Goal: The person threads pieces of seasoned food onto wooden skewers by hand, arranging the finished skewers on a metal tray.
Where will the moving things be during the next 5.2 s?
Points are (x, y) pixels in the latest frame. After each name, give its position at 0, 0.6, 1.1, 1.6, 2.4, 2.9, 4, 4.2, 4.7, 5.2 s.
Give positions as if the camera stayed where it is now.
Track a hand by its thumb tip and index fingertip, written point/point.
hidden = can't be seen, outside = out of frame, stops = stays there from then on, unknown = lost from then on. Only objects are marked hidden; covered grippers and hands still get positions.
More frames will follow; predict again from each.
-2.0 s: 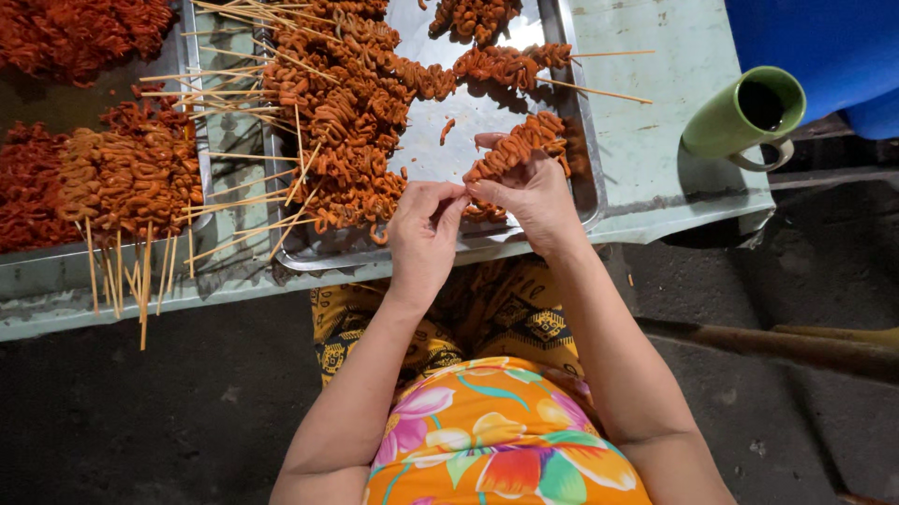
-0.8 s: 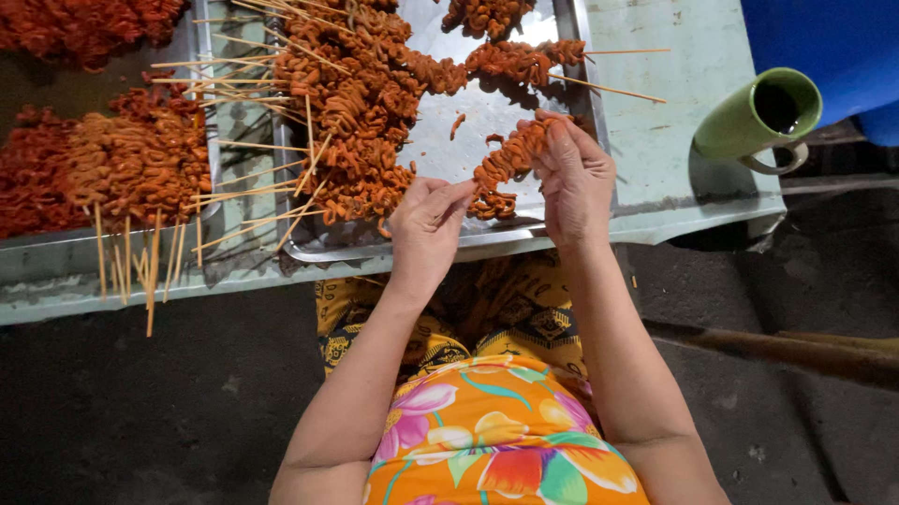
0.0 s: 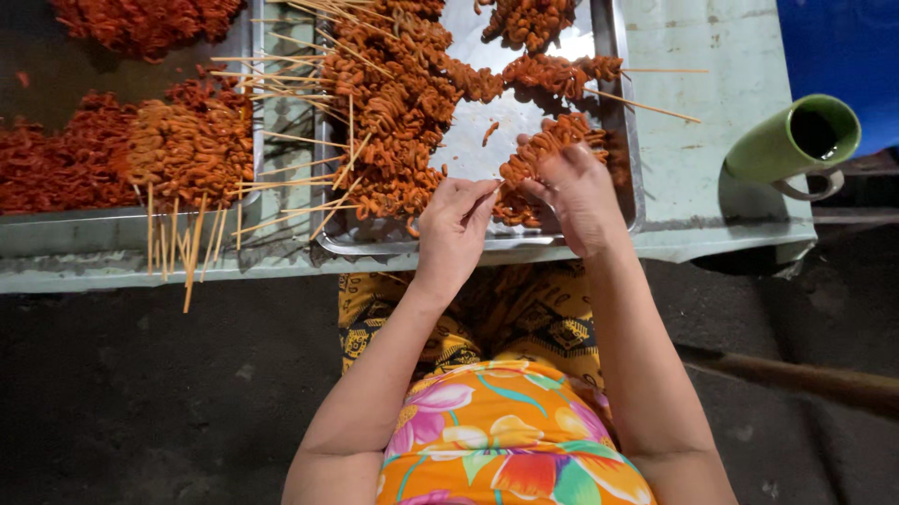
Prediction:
wooden skewer of orange seasoned intestines: (539, 151) (161, 123) (121, 128) (149, 141) stops
wooden skewer of orange seasoned intestines: hidden hidden hidden hidden (468, 116) (533, 152) (540, 156) (540, 162) (534, 162) (520, 154)
left hand: (491, 197)/(493, 182) (180, 194)/(172, 171) (145, 203)/(141, 181) (173, 185)/(161, 167) (435, 161)/(432, 155) (491, 192)/(491, 182) (494, 192)/(494, 183) (494, 195)/(493, 185) (495, 195)/(493, 184) (482, 188)/(481, 181)
right hand: (546, 155)/(544, 135) (541, 155)/(531, 144) (541, 157)/(532, 146) (541, 160)/(532, 150) (520, 185)/(520, 151) (504, 191)/(508, 151) (519, 174)/(525, 134) (609, 132)/(583, 109) (570, 136)/(556, 128) (596, 132)/(550, 122)

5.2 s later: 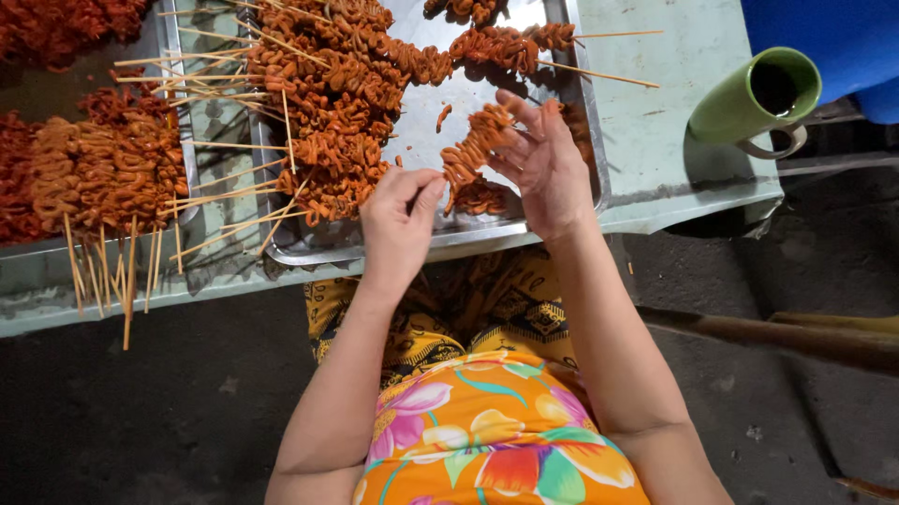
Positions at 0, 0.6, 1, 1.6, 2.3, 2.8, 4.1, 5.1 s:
wooden skewer of orange seasoned intestines: (476, 143) (466, 136) (469, 149) (467, 141) (484, 150) (485, 149) (478, 143) (426, 122)
left hand: (440, 182)/(439, 175) (432, 174)/(438, 175) (435, 179)/(436, 179) (435, 179)/(429, 173) (445, 186)/(443, 178) (443, 186)/(441, 176) (439, 181)/(435, 174) (399, 167)/(395, 161)
right hand: (551, 113)/(505, 105) (493, 151)/(490, 137) (491, 153)/(487, 152) (509, 141)/(500, 131) (539, 118)/(533, 100) (530, 122)/(530, 101) (503, 147)/(506, 138) (486, 210)/(485, 168)

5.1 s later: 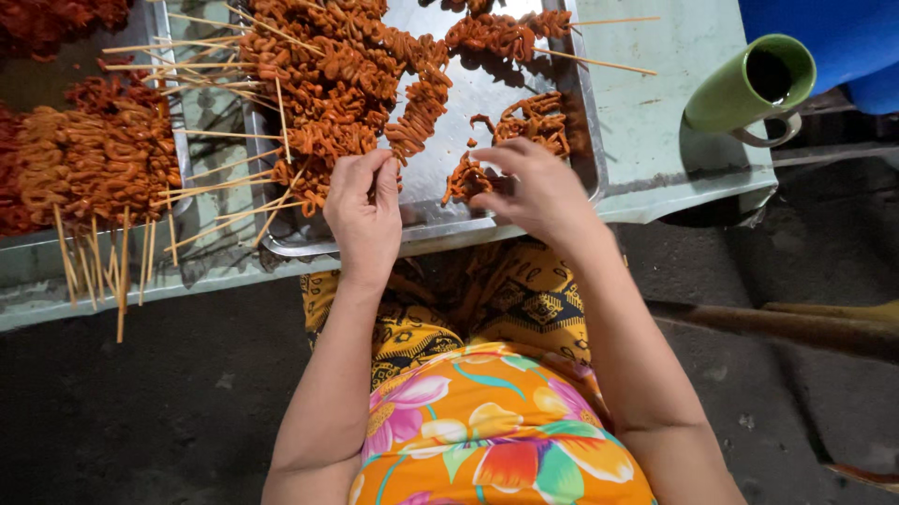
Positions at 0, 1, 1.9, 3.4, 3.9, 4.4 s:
wooden skewer of orange seasoned intestines: (419, 114) (415, 110) (427, 119) (465, 140) (462, 142) (431, 123)
small orange piece of intestine: hidden (486, 156) (512, 121) (503, 116) (495, 121) hidden
left hand: (391, 161)/(387, 154) (389, 160)/(385, 154) (397, 167)/(391, 159) (421, 179)/(416, 171) (425, 181)/(421, 171) (403, 167)/(396, 163)
right hand: (480, 203)/(479, 161) (491, 170)/(500, 155) (520, 121)/(506, 112) (514, 128)/(514, 111) (506, 118)/(506, 110) (503, 176)/(505, 166)

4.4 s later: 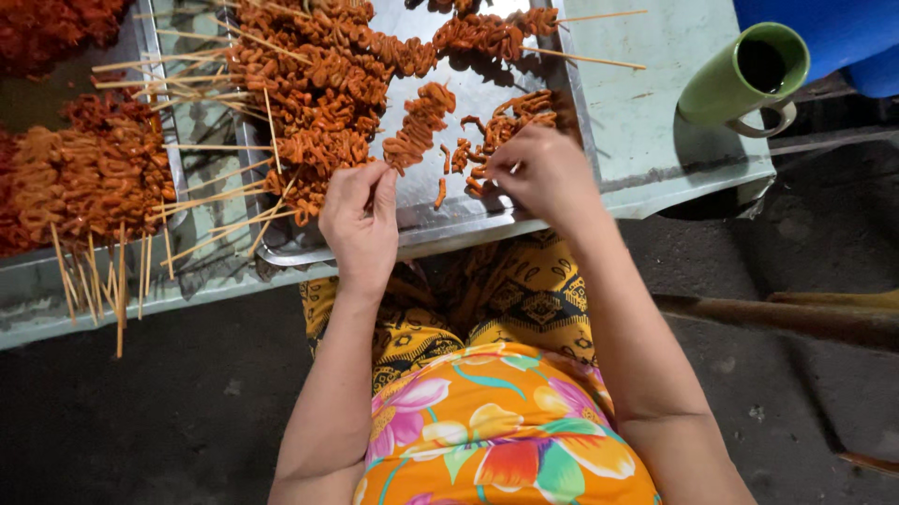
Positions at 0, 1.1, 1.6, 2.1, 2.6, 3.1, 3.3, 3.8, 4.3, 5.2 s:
wooden skewer of orange seasoned intestines: (419, 126) (423, 129) (423, 127) (425, 134) (426, 133) (430, 132) (432, 132) (431, 137) (456, 150) (454, 150)
small orange piece of intestine: hidden hidden hidden (521, 127) (502, 145) (482, 147) (487, 140) (501, 122) (521, 108) (514, 93)
left hand: (392, 171)/(385, 168) (396, 175)/(389, 170) (394, 173)/(387, 167) (395, 177)/(389, 172) (396, 177)/(389, 171) (398, 176)/(391, 171) (399, 178)/(392, 170) (397, 179)/(390, 171) (411, 189)/(406, 180) (413, 190)/(408, 181)
right hand: (494, 176)/(496, 166) (484, 173)/(478, 153) (483, 165)/(491, 151) (528, 129)/(533, 117) (523, 133)/(512, 129) (487, 154)/(489, 134) (480, 153)/(483, 140) (520, 116)/(519, 109) (527, 109)/(528, 86) (514, 115)/(523, 94)

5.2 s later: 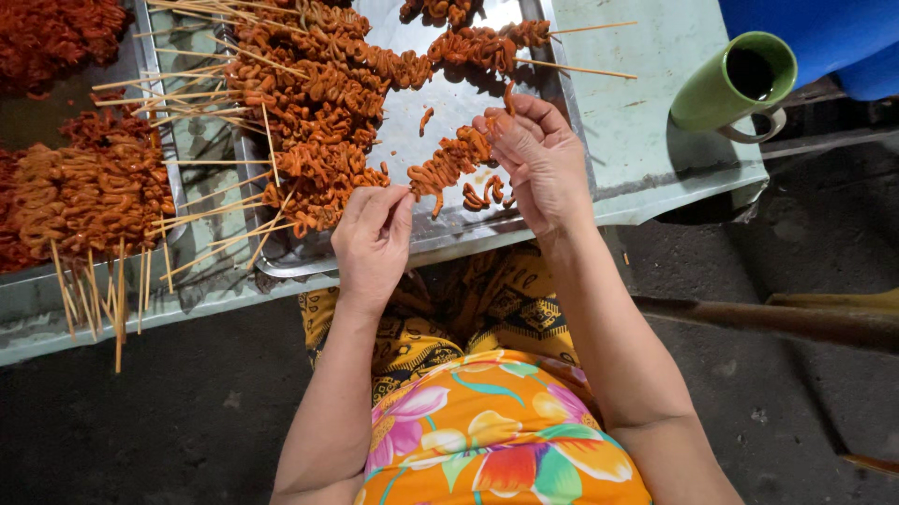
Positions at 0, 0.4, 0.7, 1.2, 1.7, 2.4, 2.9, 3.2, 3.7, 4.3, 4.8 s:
wooden skewer of orange seasoned intestines: (449, 159) (452, 156) (455, 157) (453, 156) (454, 155) (453, 156) (448, 156) (448, 155) (447, 153) (463, 145) (377, 146)
small orange piece of intestine: (507, 102) (507, 107) (514, 109) (500, 114) (494, 122) hidden hidden hidden hidden hidden hidden
left hand: (411, 198)/(406, 190) (412, 199)/(407, 191) (413, 200)/(407, 192) (411, 200)/(405, 191) (414, 201)/(409, 192) (413, 202)/(407, 191) (415, 198)/(407, 189) (414, 199)/(407, 190) (413, 197)/(405, 190) (411, 201)/(408, 190) (342, 217)/(337, 202)
right hand: (507, 124)/(517, 103) (500, 130)/(515, 108) (504, 128)/(521, 109) (514, 123)/(510, 110) (508, 128)/(506, 118) (497, 130)/(494, 123) (478, 143)/(477, 114) (474, 139)/(471, 111) (454, 159)/(450, 141) (437, 171)/(439, 142) (453, 161)/(447, 140)

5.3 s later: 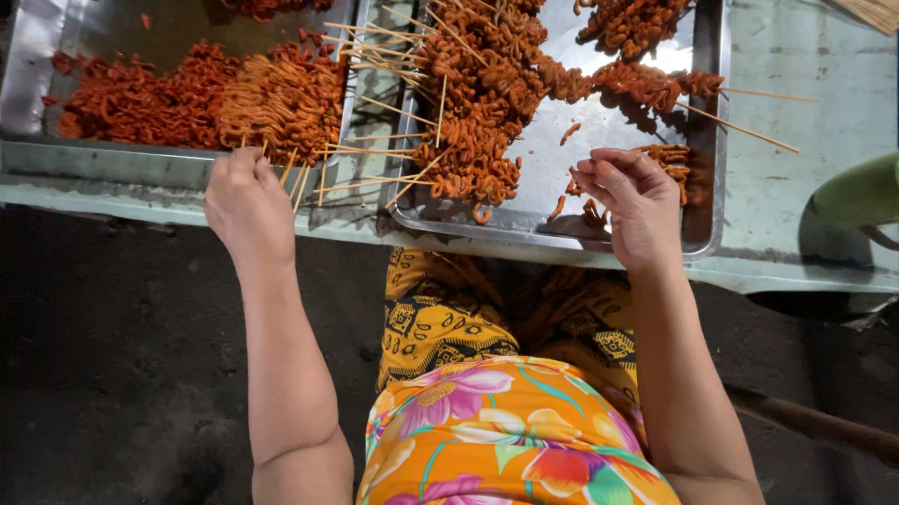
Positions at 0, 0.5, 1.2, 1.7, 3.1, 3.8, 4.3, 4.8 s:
wooden skewer of orange seasoned intestines: (473, 184) (473, 184) (481, 180) (560, 155) (612, 165) (607, 166) stops
left hand: (260, 161)/(258, 149) (373, 172)/(366, 166) (432, 192)/(436, 183) (506, 187)/(510, 173) (555, 197)/(555, 188) (550, 201)/(553, 188) (550, 202)/(551, 191) (547, 204)/(549, 195)
right hand: (604, 166)/(599, 157) (608, 164)/(601, 157) (606, 164)/(600, 155) (640, 157)/(608, 150) (570, 188)/(583, 147) (630, 156)/(624, 148) (702, 148)/(649, 132) (675, 148)/(667, 139)

